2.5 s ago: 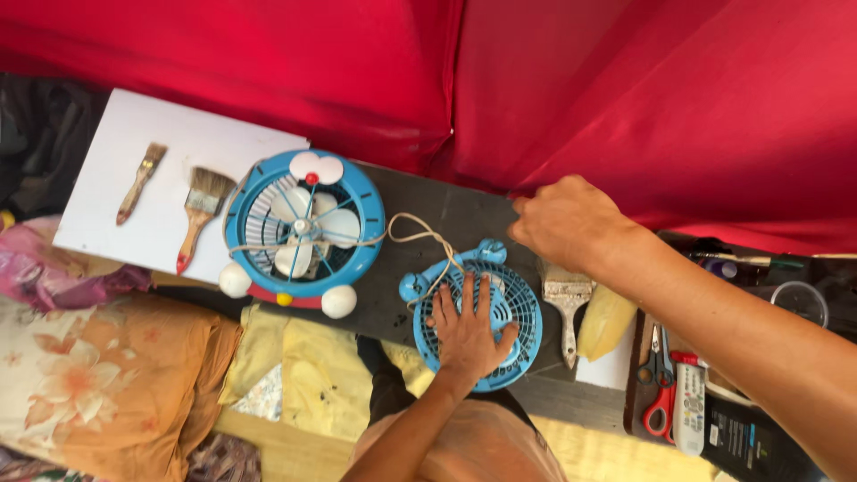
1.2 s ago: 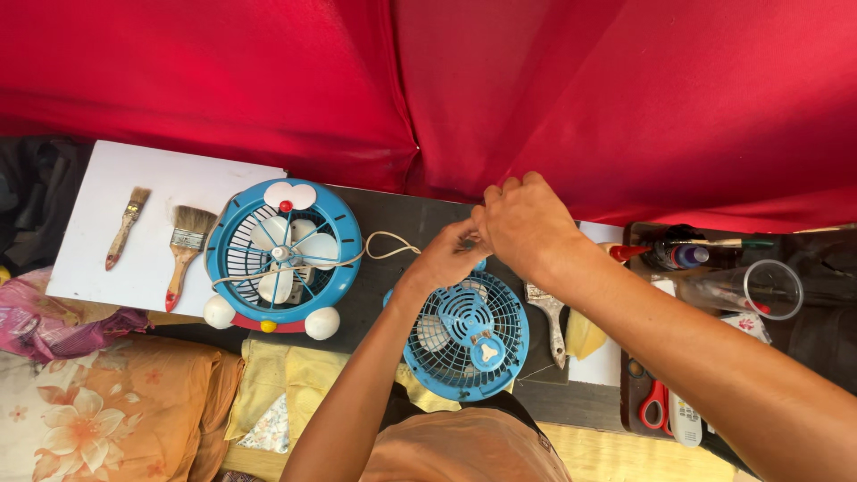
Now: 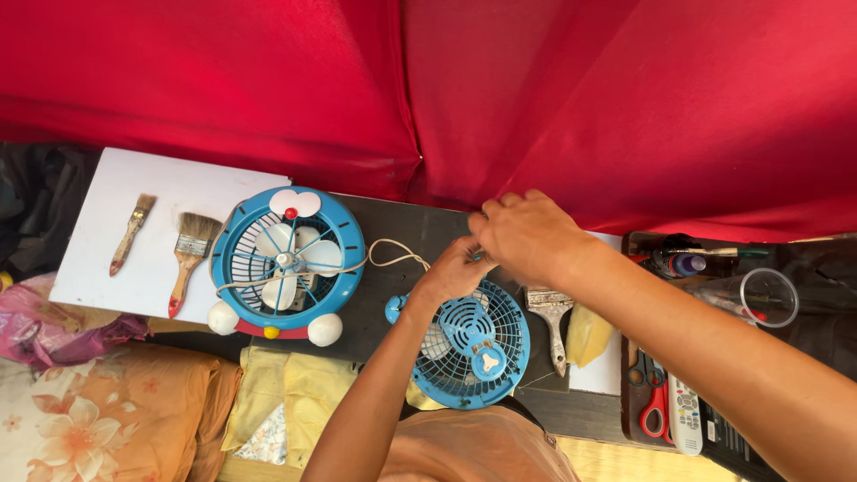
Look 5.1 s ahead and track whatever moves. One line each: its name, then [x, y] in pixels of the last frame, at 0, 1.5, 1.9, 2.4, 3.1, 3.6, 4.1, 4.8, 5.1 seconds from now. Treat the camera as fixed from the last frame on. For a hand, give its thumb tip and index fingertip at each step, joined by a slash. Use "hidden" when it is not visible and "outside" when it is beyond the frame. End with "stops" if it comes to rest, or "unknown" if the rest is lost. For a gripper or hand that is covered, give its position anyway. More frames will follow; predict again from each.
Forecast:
black and yellow screwdriver: [477, 254] [502, 233] [510, 231] [508, 229] [507, 231] [511, 231] [513, 227] [505, 231] [512, 236]
left hand: [504, 256]/[501, 254] [490, 244]/[490, 213] [513, 249]/[514, 220] [508, 240]/[512, 214] [514, 243]/[508, 225] [514, 248]/[507, 221] [519, 242]/[520, 225] [517, 247]/[514, 222] [519, 243]/[506, 219]
right hand: [494, 256]/[492, 225] [517, 228]/[514, 206] [522, 220]/[518, 201] [520, 222]/[508, 197] [513, 226]/[514, 197] [517, 233]/[513, 201] [523, 223]/[516, 195] [514, 227]/[504, 194] [503, 229]/[501, 193]

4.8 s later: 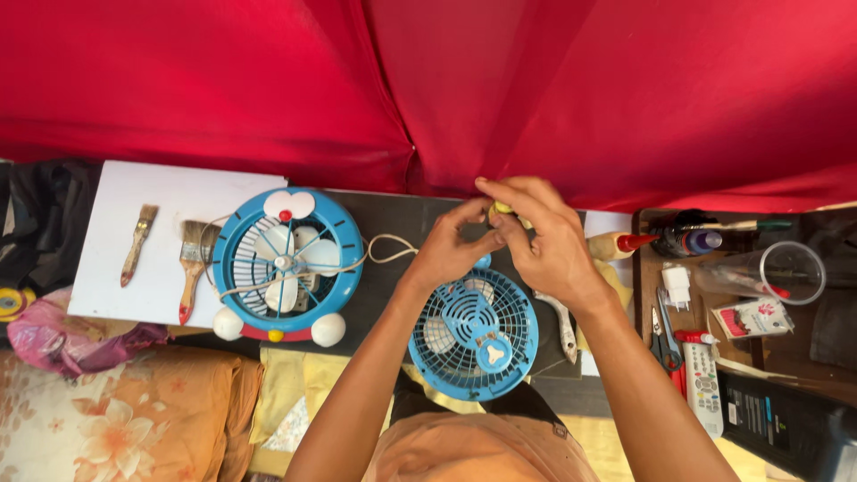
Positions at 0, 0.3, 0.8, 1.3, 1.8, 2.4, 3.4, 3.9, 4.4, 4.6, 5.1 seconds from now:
blue fan body with rear grille and white blades: [473, 331] [473, 331] [473, 331] [473, 331] [473, 331] [473, 331] [469, 323] [452, 322] [445, 302] [446, 301] [460, 280]
blue cartoon-face fan front cover: hidden hidden hidden hidden hidden hidden hidden [448, 332] [437, 322] [438, 325] [437, 313]
black and yellow screwdriver: [497, 217] [506, 221] [497, 212] [499, 218] [501, 220] [581, 218] [517, 297] [517, 297] [517, 297] [517, 297] hidden
left hand: [508, 235]/[506, 208] [512, 229]/[497, 204] [509, 234]/[502, 218] [505, 239]/[506, 220] [512, 234]/[497, 214] [467, 234]/[463, 220] [408, 338]/[423, 343] [390, 343]/[422, 332] [367, 319]/[394, 329] [375, 314]/[395, 322] [399, 284]/[400, 290]
right hand: [499, 216]/[486, 181] [488, 218]/[484, 180] [495, 211]/[491, 180] [498, 223]/[497, 187] [491, 228]/[498, 186] [604, 219]/[637, 183] [490, 408]/[488, 389] [474, 399]/[478, 387] [468, 382]/[477, 368] [469, 380]/[479, 367] [498, 328]/[505, 321]

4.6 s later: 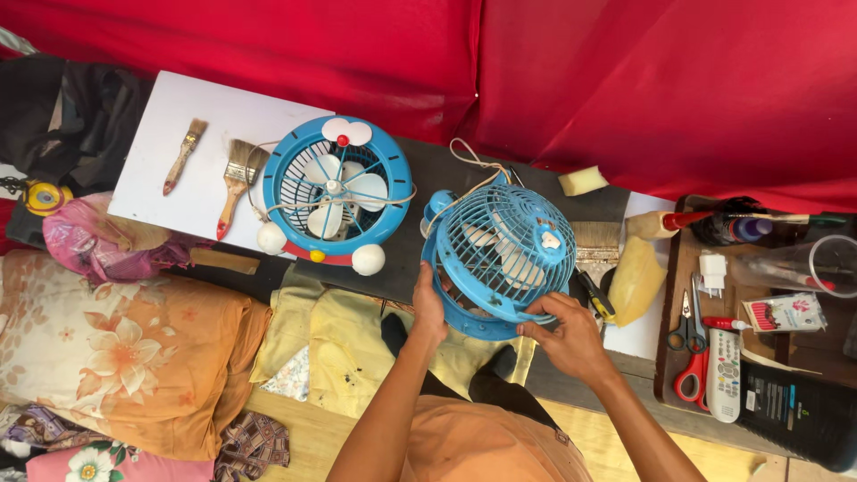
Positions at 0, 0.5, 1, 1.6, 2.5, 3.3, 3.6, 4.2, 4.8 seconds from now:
blue fan body with rear grille and white blades: [506, 249] [534, 223] [535, 228] [551, 240] [564, 240] [561, 243] [570, 252] [568, 260] [571, 275]
blue cartoon-face fan front cover: [482, 281] [493, 262] [515, 279] [509, 273] [506, 282] [500, 276] [494, 278] [504, 260] [521, 233]
left hand: [422, 261]/[439, 273] [461, 228]/[458, 235] [553, 312]/[490, 253] [498, 246]/[484, 245] [497, 267]/[487, 260] [479, 239]/[474, 240] [466, 241]/[466, 246] [490, 255]/[477, 229] [502, 299]/[470, 264]
right hand: [517, 330]/[527, 319] [556, 281]/[562, 276] [537, 273]/[546, 268] [559, 271]/[573, 279] [573, 267]/[584, 275] [577, 270]/[589, 280] [596, 264]/[606, 279] [587, 272]/[598, 287] [604, 280]/[612, 294]

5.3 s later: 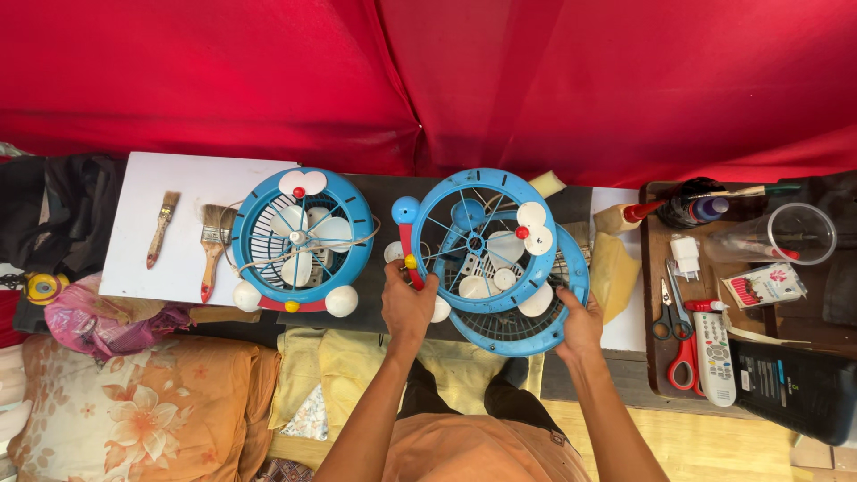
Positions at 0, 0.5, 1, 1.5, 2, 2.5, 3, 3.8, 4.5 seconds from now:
blue fan body with rear grille and white blades: [517, 285] [518, 282] [517, 283] [514, 283] [512, 288] [512, 288] [512, 288] [512, 288] [498, 283]
blue cartoon-face fan front cover: [479, 242] [463, 234] [464, 247] [410, 207] [440, 262] [343, 241] [325, 234] [292, 229] [294, 222]
left hand: [433, 276]/[405, 263] [424, 274]/[398, 268] [417, 272]/[402, 271] [411, 268]/[444, 274] [417, 297]/[464, 322] [278, 271]/[291, 266] [252, 255]/[260, 253] [327, 289]/[307, 275] [490, 304]/[472, 281]
right hand: [560, 289]/[563, 284] [562, 289]/[561, 286] [568, 288]/[586, 295] [513, 297]/[527, 282] [497, 255]/[489, 251] [410, 260]/[407, 268] [386, 257]/[386, 258] [416, 289]/[429, 277] [567, 306]/[567, 287]

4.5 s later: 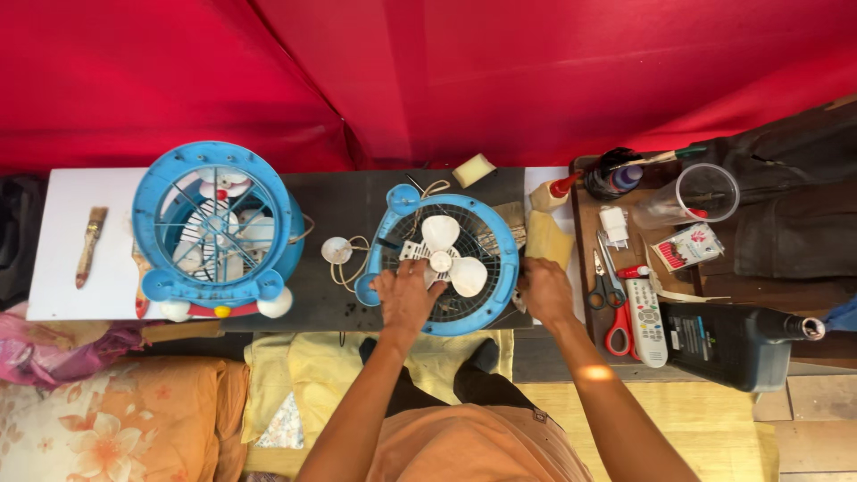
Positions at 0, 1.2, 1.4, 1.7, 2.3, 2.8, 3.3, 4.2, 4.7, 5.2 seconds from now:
blue fan body with rear grille and white blades: [446, 264] [441, 271] [439, 274] [424, 277] [425, 272] stops
black and yellow screwdriver: hidden hidden hidden hidden [508, 276] [511, 273] [631, 298] [482, 273] [462, 260] [460, 260]
left hand: [443, 287]/[425, 265] [438, 295]/[414, 262] [440, 309]/[409, 259] [445, 311]/[439, 273] [453, 315]/[435, 270] [445, 320]/[435, 276] [440, 324]/[440, 281] stops
right hand: [521, 281]/[520, 262] [504, 271]/[495, 270] [505, 278]/[497, 269] [492, 275]/[484, 264] [504, 293]/[523, 273] [523, 293]/[529, 285] [662, 313]/[714, 306] [478, 282]/[511, 260] [454, 274]/[476, 243] [447, 274]/[460, 245]

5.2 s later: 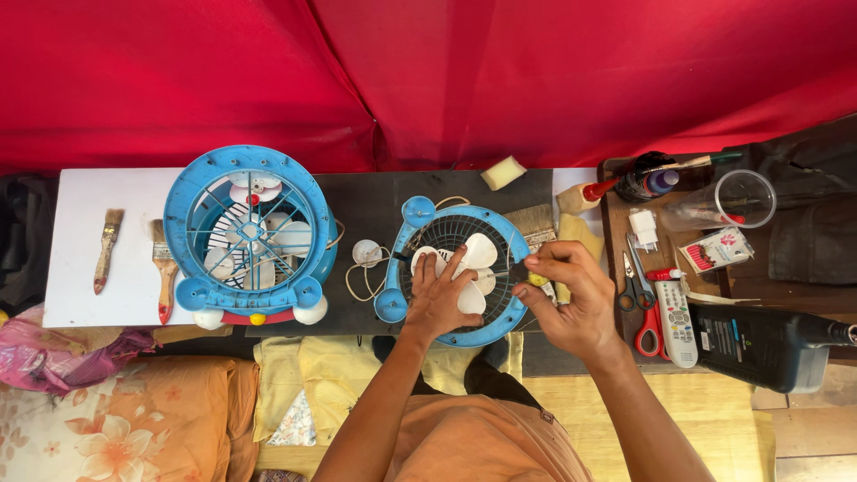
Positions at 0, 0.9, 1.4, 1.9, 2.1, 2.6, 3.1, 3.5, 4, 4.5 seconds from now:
black and yellow screwdriver: [528, 273] [568, 283] [539, 277] [546, 288] [542, 289] [570, 323] [541, 286] [511, 276] [532, 275] [557, 275]
left hand: [476, 327]/[474, 278] [477, 326]/[475, 281] [477, 327]/[475, 280] [478, 328]/[477, 278] [478, 325]/[476, 278] [476, 324]/[475, 276] [477, 326]/[475, 277] [479, 323]/[477, 276] [504, 299]/[507, 277] [503, 298]/[483, 257]
right hand: [511, 287]/[530, 259] [583, 288]/[590, 269] [553, 263]/[566, 284] [569, 306]/[558, 285] [585, 315]/[558, 290] [561, 317]/[552, 313] [587, 309]/[567, 296] [564, 299]/[571, 300] [518, 287]/[519, 258] [535, 277]/[561, 256]

